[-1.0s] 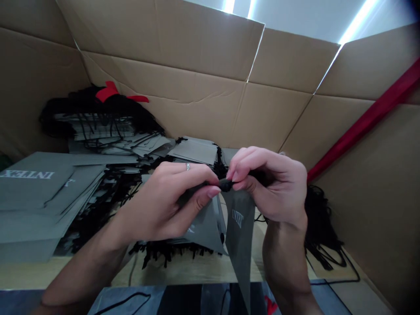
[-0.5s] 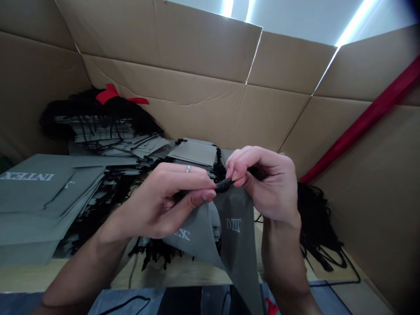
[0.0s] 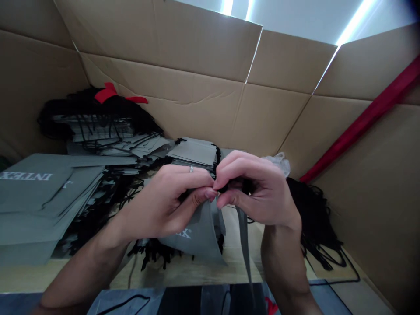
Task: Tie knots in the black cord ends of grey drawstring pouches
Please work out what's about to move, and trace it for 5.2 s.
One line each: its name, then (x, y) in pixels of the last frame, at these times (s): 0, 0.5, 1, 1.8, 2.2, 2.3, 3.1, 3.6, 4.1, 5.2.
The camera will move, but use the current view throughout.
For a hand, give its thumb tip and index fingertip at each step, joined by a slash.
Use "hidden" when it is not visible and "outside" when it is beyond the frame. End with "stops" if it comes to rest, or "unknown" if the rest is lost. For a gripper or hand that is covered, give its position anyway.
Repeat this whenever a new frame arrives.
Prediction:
grey INTEX drawstring pouch: (197, 227) (197, 226) (196, 231) (204, 233) (203, 224) (204, 223) (205, 252) (208, 257) (186, 248) (204, 170)
flat grey INTEX pouch piece: (243, 236) (232, 238) (234, 251) (242, 255) (234, 237) (238, 233) (235, 241) (242, 247) (250, 235) (262, 218)
left hand: (215, 190)/(208, 205) (213, 189)/(200, 207) (210, 196)/(198, 215) (213, 202)/(208, 220) (210, 194)/(205, 209) (211, 193)/(206, 210) (218, 202)/(204, 225) (219, 202)/(200, 225) (210, 182)/(187, 205) (191, 150)/(193, 150)
right hand: (207, 208)/(218, 193) (208, 197)/(221, 190) (208, 206)/(214, 183) (213, 196)/(219, 190) (216, 190)/(220, 171) (221, 186)/(227, 177) (228, 179)/(230, 180) (228, 168)/(228, 176) (246, 158)/(232, 155) (259, 150)/(239, 162)

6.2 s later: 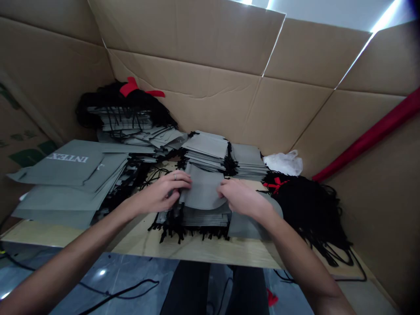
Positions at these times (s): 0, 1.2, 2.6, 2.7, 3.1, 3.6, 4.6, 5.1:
flat grey INTEX pouch piece: (253, 220) (251, 192) (294, 230) (285, 228) (266, 212) (257, 210) (267, 230) (264, 229)
grey drawstring pouch: hidden (245, 154) (236, 196) (237, 207) (243, 214) (234, 184) (223, 206) (226, 212)
left hand: (179, 192)/(192, 191) (192, 129)/(198, 156) (252, 168)/(243, 181) (260, 180)/(244, 193) (262, 198)/(260, 194) (242, 167)/(247, 164) (238, 185)/(242, 186) (238, 187)/(242, 185)
right hand: (233, 199)/(222, 201) (239, 172)/(241, 166) (276, 178)/(266, 155) (269, 177)/(257, 158) (262, 169)/(253, 179) (254, 165)/(258, 167) (249, 186)/(248, 184) (251, 184)/(247, 183)

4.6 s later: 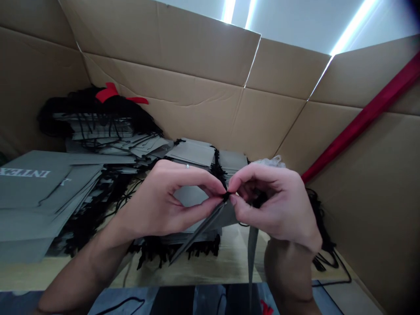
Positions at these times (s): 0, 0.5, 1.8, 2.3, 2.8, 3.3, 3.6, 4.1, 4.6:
flat grey INTEX pouch piece: (252, 249) (250, 248) (246, 253) (246, 250) (238, 239) (243, 246) (242, 250) (237, 251) (241, 257)
grey drawstring pouch: (205, 224) (208, 231) (210, 228) (206, 249) (210, 238) (212, 235) (209, 245) (203, 217) (215, 247)
left hand: (221, 199)/(225, 200) (221, 201)/(224, 199) (219, 199)/(218, 209) (220, 204)/(220, 208) (219, 194)/(222, 194) (219, 198)/(222, 202) (221, 203)/(222, 208) (227, 199)/(235, 193) (220, 199)/(225, 198)
right hand: (233, 199)/(231, 197) (235, 196)/(231, 196) (232, 198)/(230, 199) (235, 207)/(233, 205) (229, 195)/(229, 193) (235, 194)/(233, 194) (237, 197)/(236, 199) (239, 189)/(239, 194) (241, 195)/(241, 196)

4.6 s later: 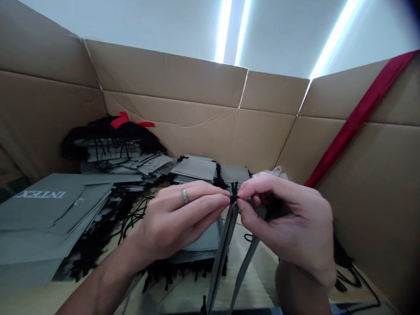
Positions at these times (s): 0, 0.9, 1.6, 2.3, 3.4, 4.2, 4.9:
flat grey INTEX pouch piece: (246, 261) (245, 256) (235, 241) (241, 232) (251, 256) (238, 254) (250, 239)
grey drawstring pouch: (222, 252) (221, 256) (216, 241) (209, 199) (218, 234) (212, 234) (209, 257)
left hand: (224, 207)/(228, 205) (225, 210)/(223, 211) (226, 200)/(229, 194) (226, 190)/(226, 192) (224, 200)/(230, 198) (221, 193)/(220, 208) (214, 197)/(205, 221)
right hand: (242, 203)/(241, 203) (233, 208)/(239, 207) (234, 194)/(236, 196) (232, 190)/(235, 191) (222, 207)/(228, 196) (217, 207)/(224, 197) (225, 215)/(224, 188)

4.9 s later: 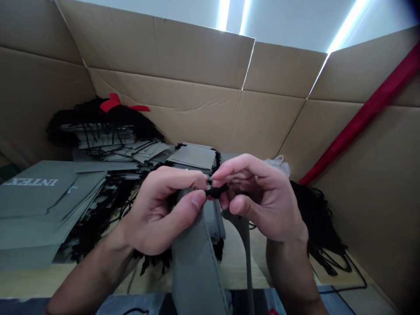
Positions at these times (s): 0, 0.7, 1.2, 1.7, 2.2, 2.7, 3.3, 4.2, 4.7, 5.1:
flat grey INTEX pouch piece: (244, 241) (237, 246) (252, 253) (247, 254) (238, 254) (242, 250) (241, 251) (244, 242) (234, 224) (261, 240)
grey drawstring pouch: (196, 258) (194, 264) (193, 262) (191, 266) (194, 266) (190, 264) (214, 252) (194, 262) (198, 243) (211, 189)
left hand: (205, 190)/(195, 215) (222, 201)/(202, 221) (216, 187)/(196, 215) (222, 200)/(207, 224) (216, 194)/(200, 219) (218, 194)/(209, 205) (223, 198)/(217, 208) (220, 186)/(212, 202) (224, 176)/(221, 186) (213, 175)/(212, 158)
right hand: (217, 211)/(217, 180) (222, 182)/(227, 191) (227, 198)/(222, 193) (231, 185)/(242, 209) (239, 176)/(234, 210) (220, 177)/(235, 205) (217, 177)/(235, 208) (244, 167)/(240, 173) (237, 182)/(240, 182) (225, 181)/(231, 186)

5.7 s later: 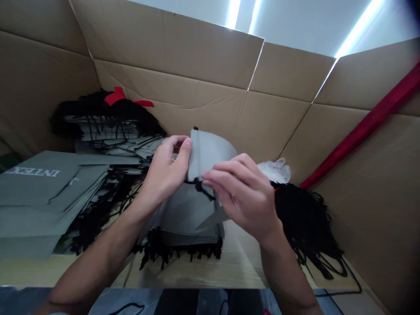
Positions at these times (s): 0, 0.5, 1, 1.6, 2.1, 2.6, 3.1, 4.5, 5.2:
flat grey INTEX pouch piece: (213, 219) (241, 244) (231, 234) (233, 238) (229, 240) (238, 247) (248, 255) (236, 243) (226, 244)
grey drawstring pouch: (211, 157) (217, 191) (211, 209) (219, 232) (215, 223) (214, 225) (212, 246) (211, 237) (206, 236)
left hand: (190, 139)/(189, 137) (222, 175)/(225, 173) (221, 180)/(222, 178) (220, 188)/(228, 185) (216, 185)/(221, 189) (218, 196)/(219, 197) (215, 199)/(217, 201) (222, 194)/(223, 195) (219, 196)/(220, 196)
right hand: (210, 180)/(202, 182) (225, 176)/(233, 175) (231, 178)/(231, 176) (232, 188)/(232, 183) (230, 187)/(225, 184) (231, 192)/(226, 193) (225, 203)/(226, 199) (233, 194)/(232, 190) (233, 193)/(234, 194)

